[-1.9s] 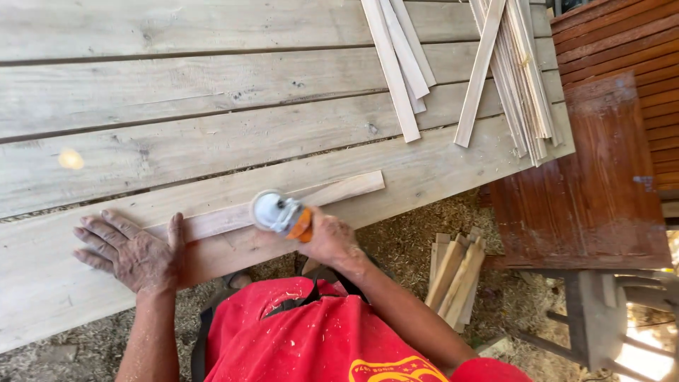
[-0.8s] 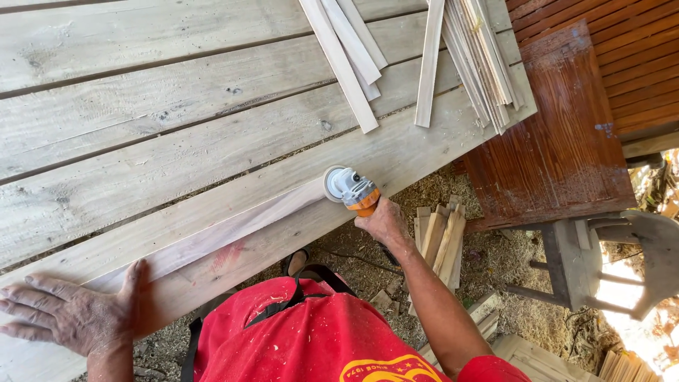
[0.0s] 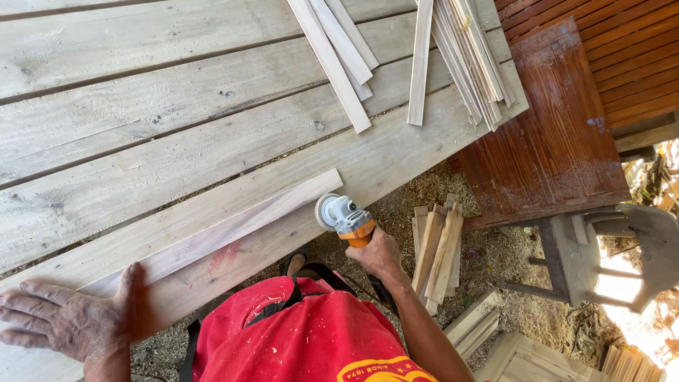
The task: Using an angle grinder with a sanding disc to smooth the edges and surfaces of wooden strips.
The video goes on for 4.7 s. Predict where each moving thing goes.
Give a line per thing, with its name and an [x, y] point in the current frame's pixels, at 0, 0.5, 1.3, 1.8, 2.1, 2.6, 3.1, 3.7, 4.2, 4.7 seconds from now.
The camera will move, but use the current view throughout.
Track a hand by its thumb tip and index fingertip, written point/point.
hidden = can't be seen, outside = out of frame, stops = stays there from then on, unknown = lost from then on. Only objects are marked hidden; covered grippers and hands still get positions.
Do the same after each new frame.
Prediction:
orange and silver angle grinder: [355, 227] [378, 197] [324, 213] [270, 229] [222, 254] [242, 250] [408, 222] [475, 282] [462, 290] [451, 297]
pale wooden strip: [202, 243] [190, 242] [187, 241] [183, 242] [190, 240] [218, 251] [217, 259] [299, 42] [314, 54] [314, 54]
pale wooden strip: [421, 55] [421, 55] [421, 55] [421, 55] [421, 55] [421, 55] [421, 55] [421, 55] [421, 67] [334, 204]
left hand: [130, 268]/[19, 284] [112, 276]/[51, 266] [137, 269]/[92, 246] [135, 263]/[96, 242] [90, 279]/[44, 270] [101, 293]/[70, 279] [186, 269]/[188, 244] [296, 64]/[258, 42] [401, 142]/[385, 114] [238, 229]/[230, 206]
right hand: [353, 251]/[365, 234] [372, 217]/[385, 200] [325, 238]/[337, 212] [276, 256]/[283, 223] [235, 275]/[235, 241] [257, 275]/[256, 241] [402, 247]/[415, 229] [462, 289]/[464, 288] unknown

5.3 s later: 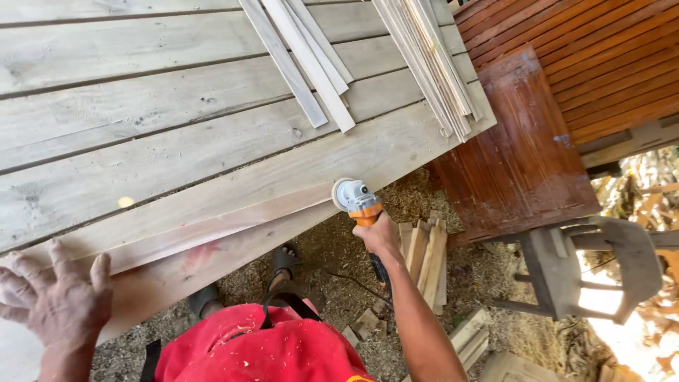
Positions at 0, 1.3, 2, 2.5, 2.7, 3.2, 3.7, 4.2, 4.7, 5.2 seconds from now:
orange and silver angle grinder: [365, 211] [293, 225] [341, 216] [354, 223] [353, 227] [339, 218] [243, 238] [173, 254] [120, 275] [228, 232]
pale wooden strip: [202, 231] [161, 234] [178, 235] [182, 235] [183, 233] [159, 242] [126, 254] [146, 253] [134, 267] [150, 248]
left hand: [99, 257]/[51, 242] [101, 251]/[59, 233] [92, 261]/[37, 246] [96, 261]/[41, 246] [97, 262]/[41, 247] [94, 263]/[53, 243] [77, 269]/[45, 245] [36, 294]/[47, 267] [20, 301]/outside [41, 290]/outside
right hand: [359, 232]/[373, 218] [297, 250]/[306, 235] [336, 236]/[345, 216] [347, 243]/[358, 231] [345, 248]/[357, 236] [333, 240]/[345, 223] [248, 264]/[255, 228] [190, 276]/[188, 241] [144, 293]/[135, 258] [237, 256]/[239, 221]

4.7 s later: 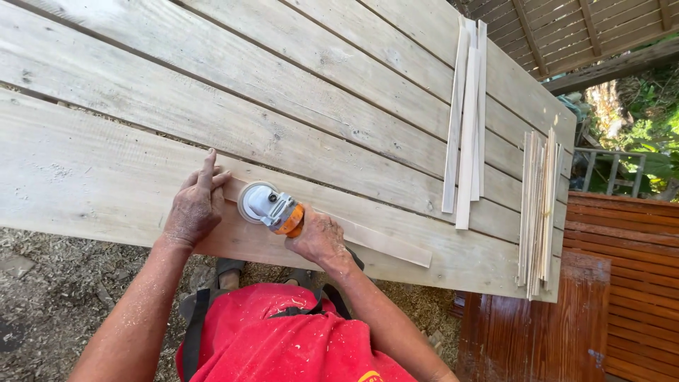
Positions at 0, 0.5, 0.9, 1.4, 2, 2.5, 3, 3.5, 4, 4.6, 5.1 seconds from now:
orange and silver angle grinder: [283, 214] [360, 234] [411, 261] [420, 263] [353, 225] [301, 206] [380, 254] [440, 276] [474, 344] [463, 320] [380, 251]
pale wooden strip: [316, 221] [319, 213] [312, 210] [312, 211] [321, 213] [316, 216] [321, 212] [311, 205] [335, 219] [339, 147] [299, 206]
left hand: [219, 187]/[211, 148] [228, 187]/[215, 151] [220, 185]/[207, 158] [225, 183]/[217, 168] [232, 189]/[231, 166] [223, 185]/[226, 164] [227, 180]/[224, 166] [211, 175]/[208, 166] [344, 232]/[359, 212] [343, 141]/[332, 132] [288, 206]/[274, 202]
right hand: [291, 240]/[298, 209] [358, 257]/[371, 231] [403, 281]/[415, 268] [410, 280]/[426, 271] [343, 247]/[363, 222] [303, 232]/[316, 205] [373, 277]/[389, 252] [429, 293]/[441, 284] [475, 334]/[469, 332] [448, 320]/[449, 316] [376, 280]/[390, 257]

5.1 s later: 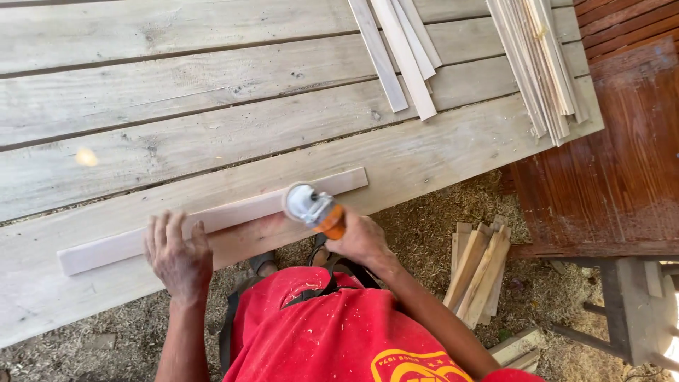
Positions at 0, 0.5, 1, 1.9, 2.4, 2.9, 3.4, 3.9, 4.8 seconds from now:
orange and silver angle grinder: [324, 213] [336, 215] [377, 202] [313, 213] [366, 200] [417, 207] [392, 198] [295, 223] [382, 204]
pale wooden strip: [217, 218] [212, 224] [216, 224] [217, 230] [223, 227] [218, 221] [232, 225] [240, 219] [233, 221]
left hand: [201, 226]/[194, 226] [219, 227]/[161, 212] [222, 228]/[162, 213] [214, 232]/[160, 223] [220, 245]/[196, 224] [209, 225]/[194, 216] [177, 231]/[154, 224] [184, 230]/[181, 228] [182, 227]/[177, 234]
right hand: [329, 243]/[340, 212] [338, 245]/[348, 214] [373, 227]/[387, 207] [324, 239]/[332, 212] [371, 226]/[378, 214] [403, 223]/[414, 219] [387, 224]/[402, 206] [313, 251]/[315, 219] [381, 232]/[394, 209]

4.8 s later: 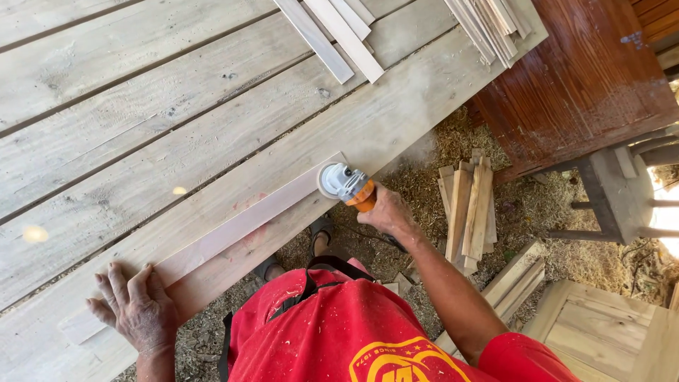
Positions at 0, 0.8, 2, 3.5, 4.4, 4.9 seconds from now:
orange and silver angle grinder: [355, 189] [373, 171] [280, 232] [341, 184] [244, 250] [327, 213]
pale wooden strip: [207, 247] [211, 242] [198, 244] [192, 250] [190, 251] [196, 250]
left hand: [154, 271]/[152, 278] [154, 270]/[152, 272] [144, 272]/[134, 272] [137, 277]/[128, 280] stops
right hand: [361, 218]/[368, 190] [369, 195]/[379, 176] [296, 262]/[297, 228] [345, 213]/[357, 193] [267, 273]/[263, 239] [338, 239]/[339, 203]

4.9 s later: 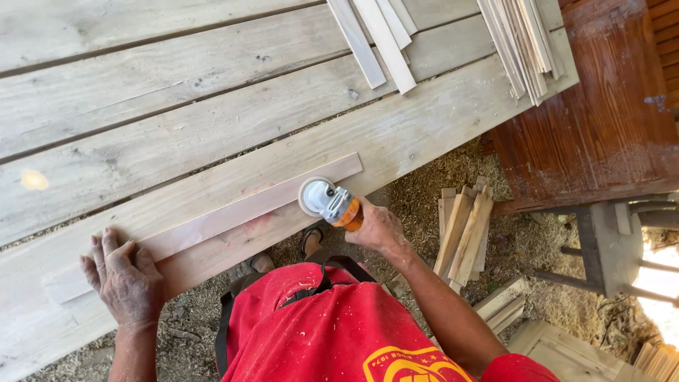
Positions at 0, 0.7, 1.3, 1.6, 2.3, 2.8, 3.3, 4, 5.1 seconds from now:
orange and silver angle grinder: [342, 208] [438, 201] [410, 195] [395, 192] [300, 204] [361, 186] [386, 177] [413, 173] [349, 189]
pale wooden strip: [207, 225] [231, 220] [164, 88] [229, 198] [223, 204] [214, 207] [212, 208] [213, 206] [217, 210]
left hand: [143, 246]/[132, 247] [265, 219]/[259, 180] [167, 86]/[170, 86] [203, 215]/[213, 224] [197, 205]/[133, 191] [202, 210]/[130, 192] [200, 209]/[127, 194] [200, 208]/[128, 193] [213, 211]/[137, 190]
right hand: [349, 236]/[354, 200] [418, 208]/[420, 206] unknown

